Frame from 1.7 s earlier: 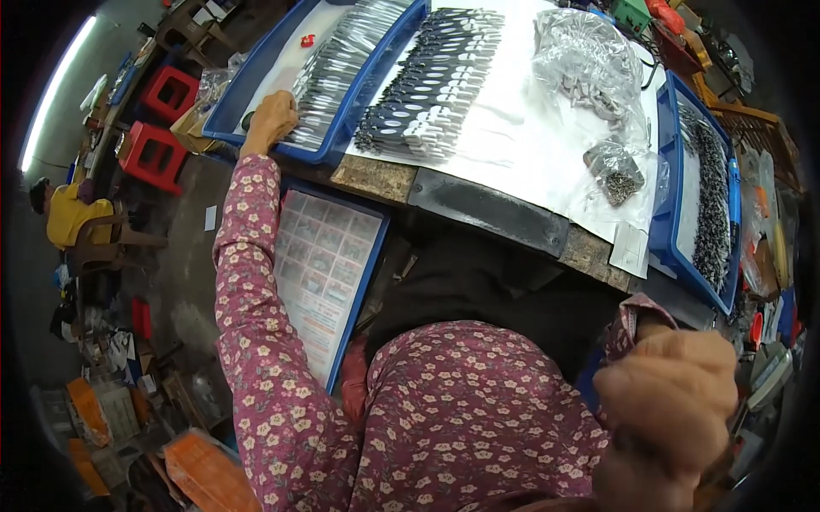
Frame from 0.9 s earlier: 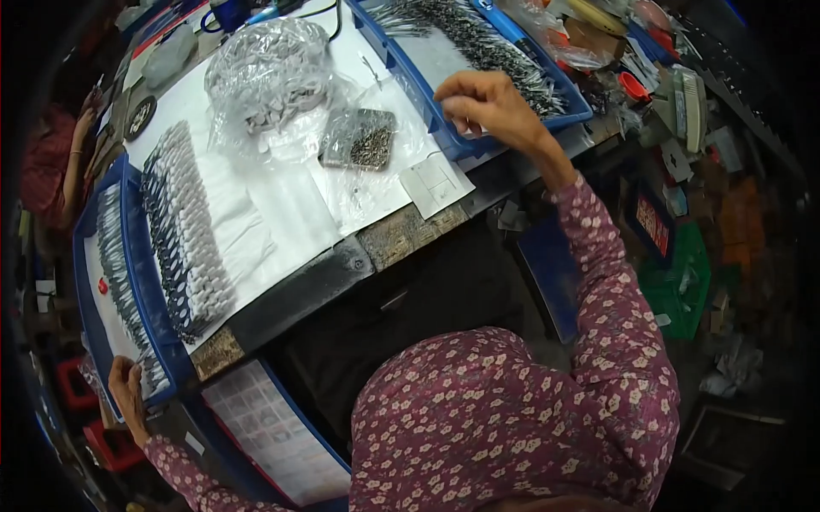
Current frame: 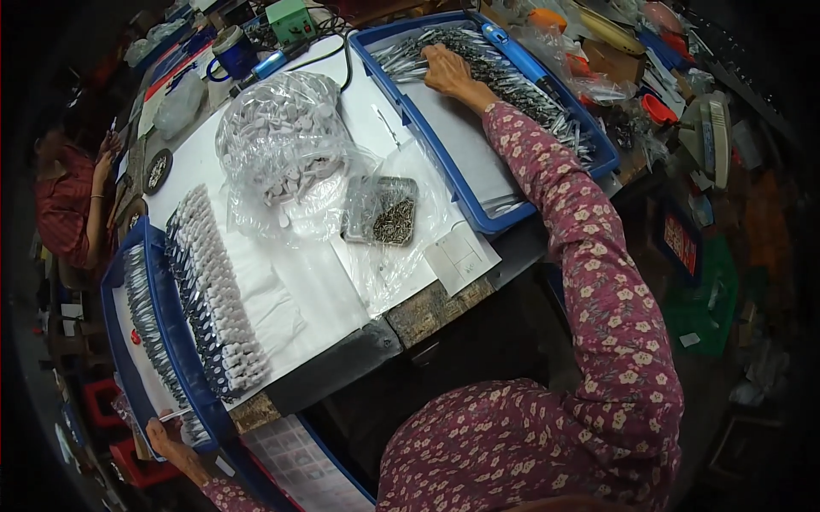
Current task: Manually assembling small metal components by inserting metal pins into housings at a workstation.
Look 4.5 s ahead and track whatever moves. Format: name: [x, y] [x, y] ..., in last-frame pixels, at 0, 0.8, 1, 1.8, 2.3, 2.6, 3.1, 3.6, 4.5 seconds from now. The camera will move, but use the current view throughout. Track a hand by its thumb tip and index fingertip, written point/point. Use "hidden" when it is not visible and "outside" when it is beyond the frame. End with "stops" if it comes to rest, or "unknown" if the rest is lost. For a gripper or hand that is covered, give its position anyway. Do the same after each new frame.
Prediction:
bunch of metal compass legs: [406, 58] [406, 58] [406, 58] [406, 58] [390, 66] [388, 66] [392, 65] [392, 50] [444, 123]
right hand: [431, 68]/[427, 56] [419, 79]/[396, 57] [419, 78]/[401, 60] [415, 72]/[400, 56] [411, 68]/[399, 56] [411, 68]/[398, 56] [412, 70]/[405, 59] [405, 58]/[401, 41] [456, 137]/[457, 125]

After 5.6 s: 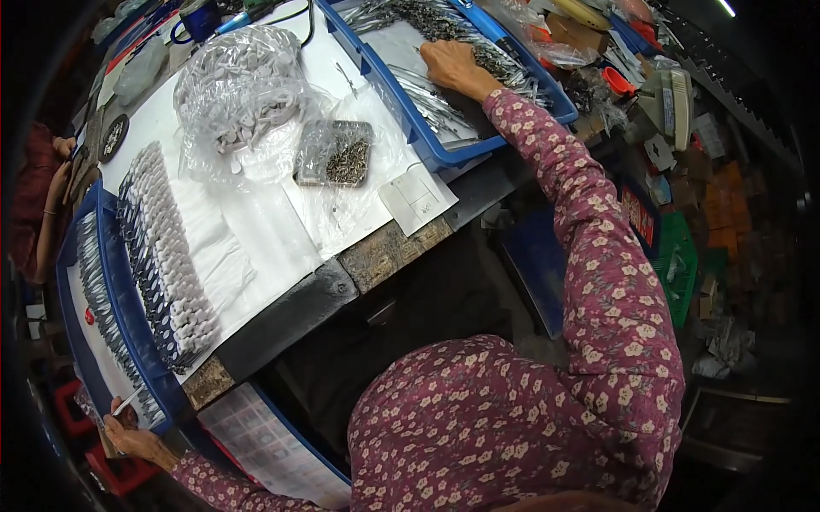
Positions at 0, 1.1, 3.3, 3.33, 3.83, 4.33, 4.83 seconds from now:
plain metal compass leg: [126, 402] [121, 411] [352, 341] [352, 342] [356, 344] [361, 341] [321, 301]
metal compass leg with clamp: hidden [418, 28] [363, 338] [363, 339] [366, 339] [367, 341] [324, 300]
left hand: [104, 414]/[109, 401] [113, 417]/[117, 392] [327, 312]/[330, 309] [327, 312]/[330, 310] [329, 311]/[333, 309] [349, 307]/[349, 307] [330, 282]/[326, 280]
right hand: [430, 62]/[433, 59] [429, 45]/[437, 43] [341, 323]/[318, 296] [341, 323]/[318, 296] [343, 310]/[321, 295] [350, 300]/[344, 298] [327, 265]/[322, 263]

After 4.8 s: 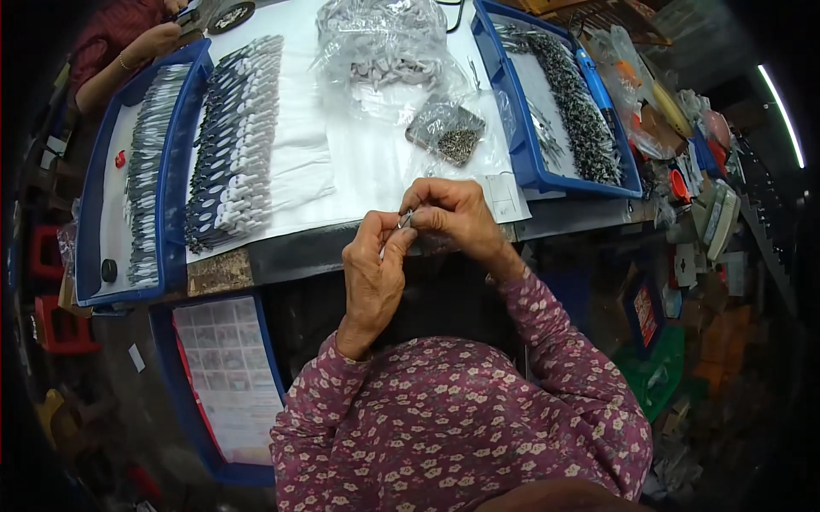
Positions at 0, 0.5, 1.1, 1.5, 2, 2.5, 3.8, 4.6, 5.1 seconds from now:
plain metal compass leg: [389, 243] [387, 234] [373, 234] [369, 226] [387, 237] [393, 261] hidden hidden hidden
metal compass leg with clamp: [393, 243] [392, 236] [377, 236] [373, 229] [390, 240] [396, 264] hidden hidden hidden
white plastic compass head: hidden hidden [409, 74] [397, 188] [409, 219] [417, 244] [421, 342] stops
left hand: [407, 229]/[402, 227] [389, 240]/[386, 238] [377, 238]/[373, 239] [371, 234]/[367, 232] [389, 245]/[384, 240] [395, 269]/[389, 263] [409, 353]/[409, 339] [416, 357]/[412, 346] [409, 350]/[409, 344]
right hand: [415, 212]/[408, 210] [411, 86]/[411, 71] [404, 82]/[409, 78] [405, 166]/[405, 170] [422, 201]/[418, 205] [432, 229]/[430, 235] [428, 346]/[423, 335] [425, 356]/[422, 342] [426, 348]/[422, 338]

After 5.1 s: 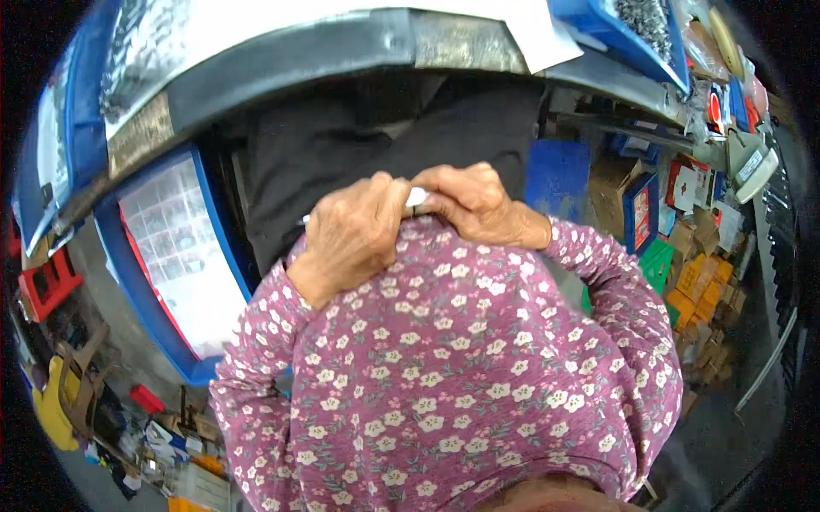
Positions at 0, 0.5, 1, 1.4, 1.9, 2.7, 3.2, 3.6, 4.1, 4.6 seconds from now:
plain metal compass leg: hidden hidden hidden [372, 156] hidden hidden hidden hidden hidden [377, 80]
metal compass leg with clamp: hidden hidden hidden [374, 161] hidden hidden hidden hidden hidden [382, 83]
white plastic compass head: [416, 197] [407, 167] [410, 153] [408, 143] [395, 54] [392, 10] [404, 14] [408, 21] [407, 25] [414, 33]
tiny metal pin: hidden hidden hidden hidden outside [407, 10] [410, 21] hidden hidden hidden
left hand: [397, 207]/[398, 198] [394, 178]/[387, 167] [400, 167]/[394, 155] [397, 157]/[395, 145] [385, 66]/[384, 66] [386, 25]/[381, 21] [390, 33]/[381, 23] [396, 38]/[392, 33] [404, 32]/[396, 40] [404, 29]/[396, 51]
right hand: [421, 206]/[416, 191] [485, 71]/[472, 68] outside outside outside [415, 14]/[423, 1] [422, 15]/outside [423, 19]/outside [423, 11]/[402, 15] [423, 16]/[408, 23]

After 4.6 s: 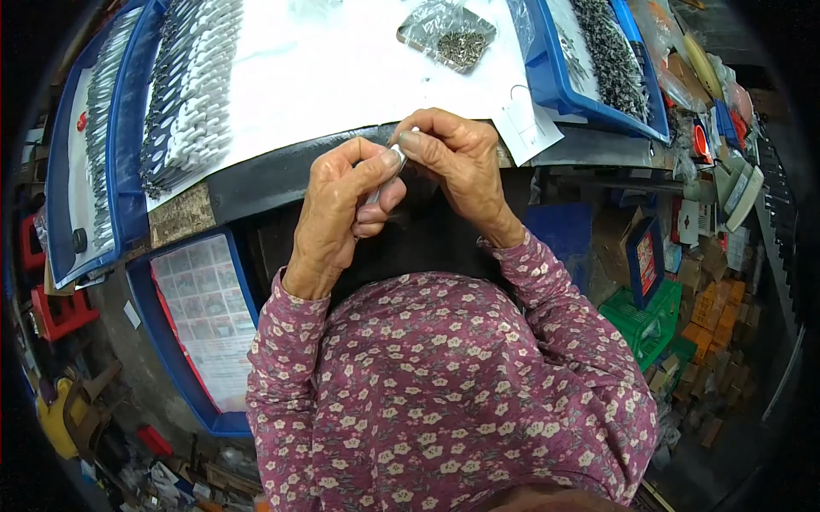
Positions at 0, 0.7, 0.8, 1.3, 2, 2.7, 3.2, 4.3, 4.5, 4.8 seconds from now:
plain metal compass leg: [373, 196] hidden hidden hidden hidden hidden hidden hidden hidden [351, 193]
metal compass leg with clamp: [377, 198] hidden hidden hidden hidden hidden hidden hidden hidden [356, 195]
white plastic compass head: [398, 152] [387, 167] [383, 167] [375, 158] [379, 154] [367, 144] [370, 144] [378, 150] [376, 151] [372, 155]
tiny metal pin: hidden hidden hidden [456, 43] [458, 44] [377, 138] [378, 148] hidden hidden hidden
left hand: [390, 152]/[386, 170] [381, 170]/[375, 184] [378, 171]/[374, 184] [375, 170]/[372, 170] [376, 164]/[375, 168] [368, 159]/[360, 160] [369, 161]/[362, 151] [369, 149]/[371, 160] [364, 148]/[367, 159] [358, 150]/[364, 161]
right hand: [404, 138]/[394, 142] [456, 51]/[453, 46] [451, 52]/[450, 49] [458, 44]/[456, 46] [460, 45]/[457, 49] [392, 141]/[383, 127] [390, 145]/[379, 119] [385, 132]/[377, 132] [382, 133]/[374, 133] [376, 134]/[371, 134]

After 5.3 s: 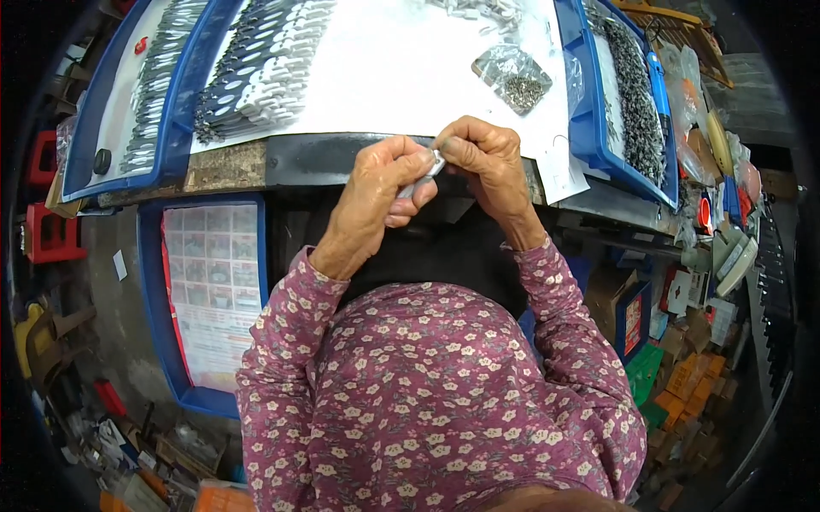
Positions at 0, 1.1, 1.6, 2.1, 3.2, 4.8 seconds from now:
left hand: [426, 151]/[428, 167] [357, 127]/[366, 118] [150, 72]/[151, 57] [136, 123]/[136, 115] [142, 126]/[142, 125] [134, 128]/[133, 130]
right hand: [448, 139]/[439, 144] [391, 138]/[370, 113] [313, 5]/outside [308, 4]/outside [407, 53]/[404, 45] [293, 8]/[303, 4]

